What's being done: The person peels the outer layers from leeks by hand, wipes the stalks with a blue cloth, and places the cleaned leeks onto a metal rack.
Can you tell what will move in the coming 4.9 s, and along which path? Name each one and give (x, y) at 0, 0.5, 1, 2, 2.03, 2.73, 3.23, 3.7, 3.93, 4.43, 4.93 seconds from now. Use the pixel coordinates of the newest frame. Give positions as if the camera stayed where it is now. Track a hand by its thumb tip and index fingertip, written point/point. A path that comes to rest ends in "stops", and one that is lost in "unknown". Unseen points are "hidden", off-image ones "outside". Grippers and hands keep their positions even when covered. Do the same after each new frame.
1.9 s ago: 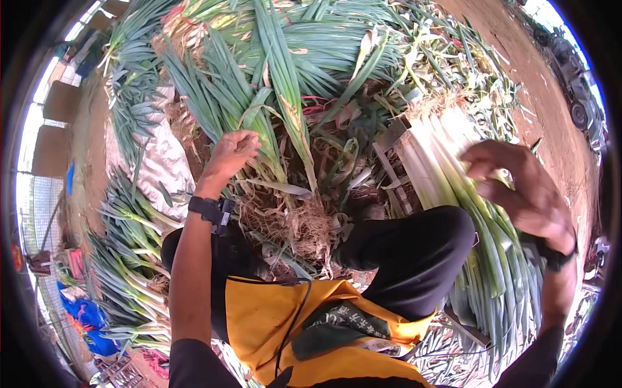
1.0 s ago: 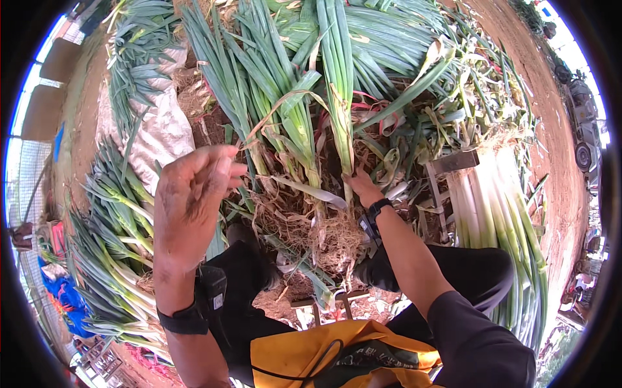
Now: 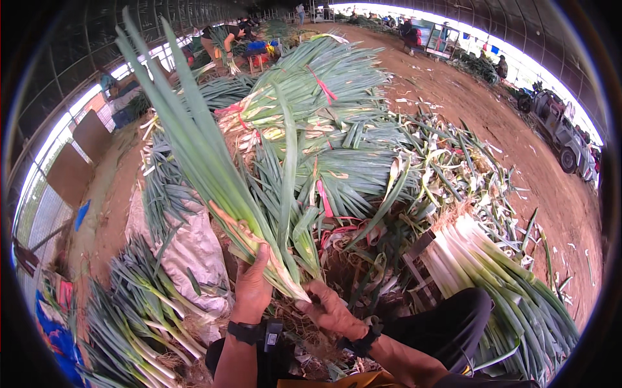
long leek with roots: (245, 221) (248, 238) (246, 242) (207, 243) (207, 243) (169, 247) (209, 231) (240, 230) (266, 229) (267, 253) (266, 256)
withered outer leek leaf: hidden hidden hidden (256, 295) (257, 295) (338, 285) hidden hidden hidden hidden hidden
left hand: (259, 247)/(263, 238) (247, 248)/(261, 240) (242, 252)/(264, 243) (203, 256)/(223, 250) (200, 255)/(219, 248) (155, 254)/(179, 248) (200, 242)/(212, 231) (237, 245)/(245, 232) (246, 250)/(249, 229) (261, 259)/(263, 245) (261, 261)/(263, 251)
right hand: (300, 304)/(298, 291) (286, 288)/(290, 278) (284, 293)/(293, 285) (279, 328)/(280, 312) (282, 330)/(283, 313) (378, 278)/(375, 275) (373, 271)/(385, 245) (286, 288)/(286, 268) (296, 283)/(289, 266) (283, 291)/(290, 275) (282, 293)/(287, 278)

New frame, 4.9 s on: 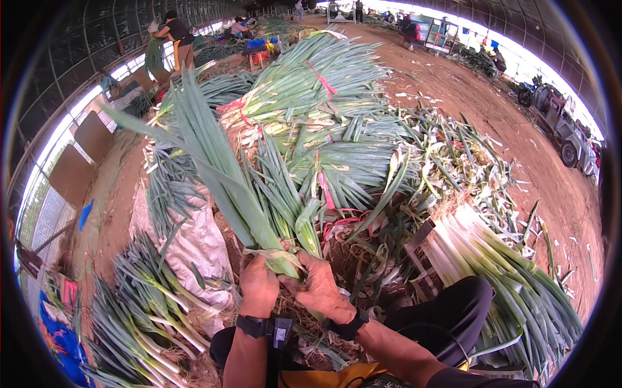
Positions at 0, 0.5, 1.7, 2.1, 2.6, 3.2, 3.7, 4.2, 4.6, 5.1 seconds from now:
long leek with roots: (269, 244) (272, 259) (212, 246) (197, 256) (208, 251) (201, 252) (183, 261) (179, 260) (186, 269) (184, 262)
broad green leek leaf: hidden hidden (259, 315) (280, 334) (293, 335) (307, 336) (324, 316) hidden hidden hidden
left hand: (265, 249)/(266, 240) (270, 251)/(271, 242) (203, 243)/(212, 237) (179, 247)/(192, 242) (186, 249)/(200, 246) (177, 229)/(193, 230) (146, 243)/(161, 238) (145, 244)/(159, 235) (153, 256)/(165, 248) (171, 240)/(181, 237)
right hand: (285, 279)/(289, 265) (290, 297)/(294, 285) (326, 320)/(327, 307) (330, 325)/(330, 318) (339, 331)/(338, 327) (328, 335)/(329, 329) (338, 309)/(345, 307) (401, 233)/(404, 187) (313, 317)/(310, 320) (349, 301)/(351, 295)

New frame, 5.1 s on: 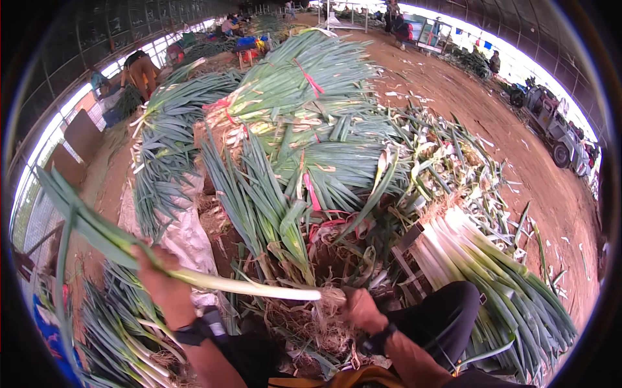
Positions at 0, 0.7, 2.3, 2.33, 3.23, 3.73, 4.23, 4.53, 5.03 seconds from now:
long leek with roots: (165, 270) (151, 277) (109, 256) (109, 239) (208, 261) (239, 245) (241, 254) (235, 255) (199, 267)
left hand: (151, 248)/(162, 244) (132, 256)/(144, 251) (76, 221)/(84, 216) (78, 220)/(80, 215) (173, 244)/(192, 236) (202, 234)/(226, 224) (201, 229)/(224, 227) (195, 227)/(221, 224) (153, 243)/(172, 230)
right hand: (335, 306)/(337, 300) (327, 316)/(324, 306) (329, 334)/(328, 330) (334, 333)/(333, 330) (337, 282)/(340, 245) (297, 311)/(289, 303) (305, 304)/(301, 301) (317, 297)/(316, 302) (349, 305)/(350, 305)

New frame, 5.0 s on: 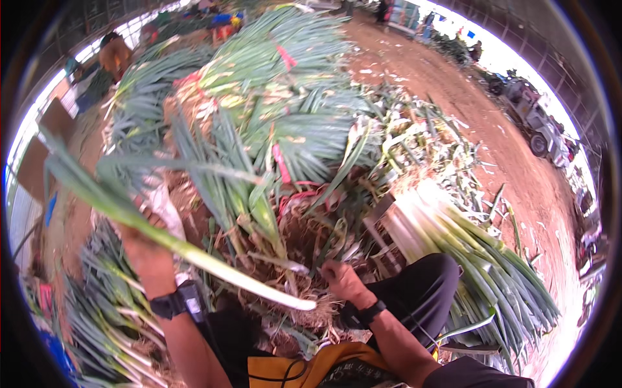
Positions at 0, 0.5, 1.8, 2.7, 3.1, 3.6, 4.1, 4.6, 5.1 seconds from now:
long leek with roots: (165, 239) (164, 224) (539, 171) (467, 267) (471, 275) (476, 278) (431, 287) (416, 299) (415, 326)
left hand: (118, 215)/(138, 200) (114, 224)/(135, 211) (263, 198)/(290, 208) (287, 203)/(299, 215) (284, 204)/(297, 215) (291, 206)/(302, 217) (408, 288)/(422, 258) (393, 276)/(400, 272) (165, 195)/(168, 189)
right hand: (322, 276)/(322, 276) (284, 287)/(282, 288) unknown

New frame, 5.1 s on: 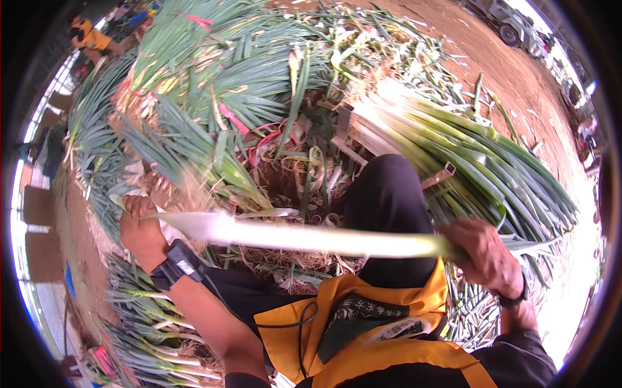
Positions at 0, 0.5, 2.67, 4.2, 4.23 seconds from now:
long leek with roots: (413, 246) (476, 213) (456, 175) (448, 177) (448, 177)
left hand: (131, 202)/(131, 195) (109, 227)/(110, 227) (396, 133)/(396, 122) (374, 132)/(377, 120) (375, 133)/(378, 120)
right hand: (449, 260)/(442, 229) (500, 246)/(499, 212) (477, 206)/(474, 174) (490, 259)/(514, 219) (490, 256)/(512, 219)

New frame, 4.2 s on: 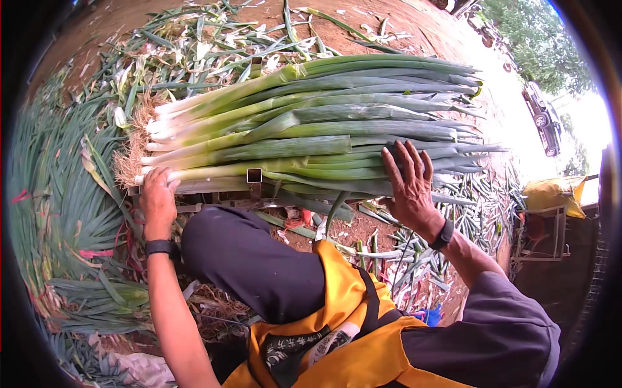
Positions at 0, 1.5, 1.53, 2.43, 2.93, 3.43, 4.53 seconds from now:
left hand: (175, 184)/(168, 170) (172, 185)/(166, 171) (172, 185)/(167, 170) (174, 184)/(169, 169) (178, 182)/(172, 168) (182, 181)/(173, 169) (118, 342)/(121, 336)
right hand: (387, 200)/(385, 151) (447, 174)/(452, 155) (447, 177)/(452, 160) (451, 173)/(451, 191) (447, 285)/(449, 281) (298, 188)/(286, 175) (162, 324)/(148, 322)

